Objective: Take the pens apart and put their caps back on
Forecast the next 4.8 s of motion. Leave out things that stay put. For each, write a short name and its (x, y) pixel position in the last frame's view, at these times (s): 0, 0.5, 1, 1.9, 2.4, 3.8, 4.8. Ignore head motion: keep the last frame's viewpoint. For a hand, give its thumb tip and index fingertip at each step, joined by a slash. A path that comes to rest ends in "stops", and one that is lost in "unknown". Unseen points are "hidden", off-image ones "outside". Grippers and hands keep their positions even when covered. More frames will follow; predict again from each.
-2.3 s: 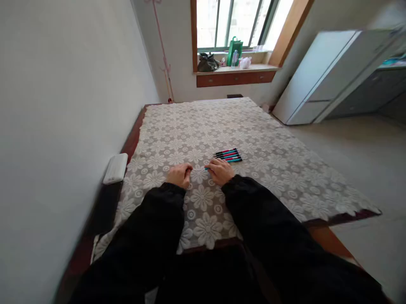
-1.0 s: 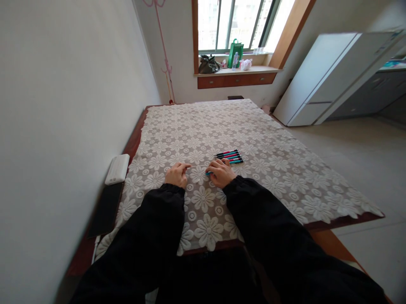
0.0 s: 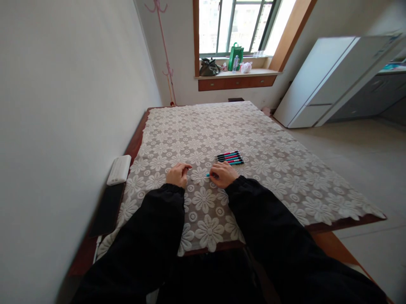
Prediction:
left hand: (186, 169)/(191, 168) (195, 177)/(197, 172) (194, 174)/(196, 173) (197, 176)/(198, 175) (198, 177)/(198, 177) (195, 177)/(196, 176) (198, 182)/(198, 182)

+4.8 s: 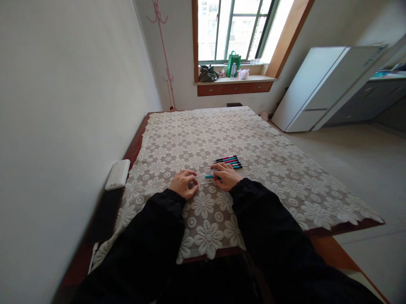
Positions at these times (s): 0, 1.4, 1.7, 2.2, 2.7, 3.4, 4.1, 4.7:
left hand: (197, 186)/(197, 186) (193, 181)/(196, 180) (197, 182)/(196, 180) (198, 183)/(198, 182) (198, 184)/(199, 183) (198, 184)/(199, 184) (201, 181)/(202, 181) (190, 177)/(193, 175)
right hand: (217, 181)/(215, 181) (209, 184)/(209, 183) (209, 181)/(209, 181) (211, 179)/(210, 180) (211, 180)/(210, 181) (211, 182)/(210, 182) (205, 182)/(205, 183) (208, 177)/(208, 178)

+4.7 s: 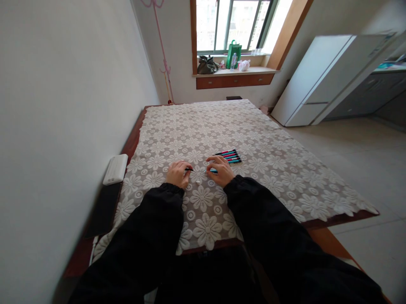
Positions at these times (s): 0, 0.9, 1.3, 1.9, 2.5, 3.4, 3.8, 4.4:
right hand: (206, 171)/(207, 173) (207, 172)/(207, 173) (206, 173)/(207, 174) (206, 173)/(206, 174) (206, 173)/(206, 174) (206, 174)/(206, 175) (204, 174)/(204, 173) (210, 169)/(209, 164)

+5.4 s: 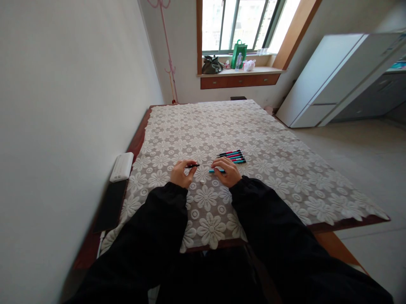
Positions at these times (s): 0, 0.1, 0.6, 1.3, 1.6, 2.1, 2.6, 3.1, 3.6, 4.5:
thin white pen refill: hidden hidden (207, 166) (206, 170) hidden hidden hidden hidden hidden (204, 174)
left hand: (195, 168)/(196, 164) (195, 168)/(196, 164) (196, 169)/(197, 164) (198, 172)/(199, 168) (199, 173)/(200, 169) (198, 174)/(204, 171) (197, 174)/(201, 172) (193, 172)/(197, 171) (191, 171)/(197, 164) (201, 182)/(201, 180)
right hand: (215, 169)/(211, 169) (214, 169)/(212, 170) (214, 165)/(213, 163) (212, 168)/(212, 170) (211, 169)/(211, 171) (211, 170)/(211, 172) (211, 170)/(210, 170) (207, 178)/(207, 179) (206, 180)/(205, 176) (211, 175)/(209, 174)

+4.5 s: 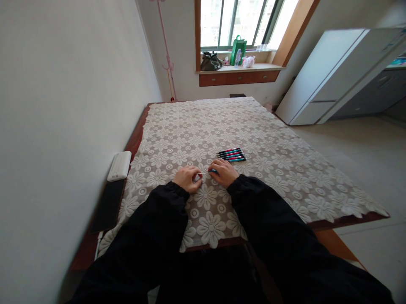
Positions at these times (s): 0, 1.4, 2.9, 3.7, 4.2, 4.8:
left hand: (201, 180)/(201, 179) (202, 173)/(203, 175) (207, 178)/(205, 174) (204, 174)/(202, 172) (205, 174)/(202, 172) (195, 167)/(198, 165)
right hand: (210, 173)/(208, 172) (211, 173)/(209, 172) (203, 176)/(208, 177) (209, 173)/(206, 173) (207, 174)/(205, 173) (212, 164)/(212, 160)

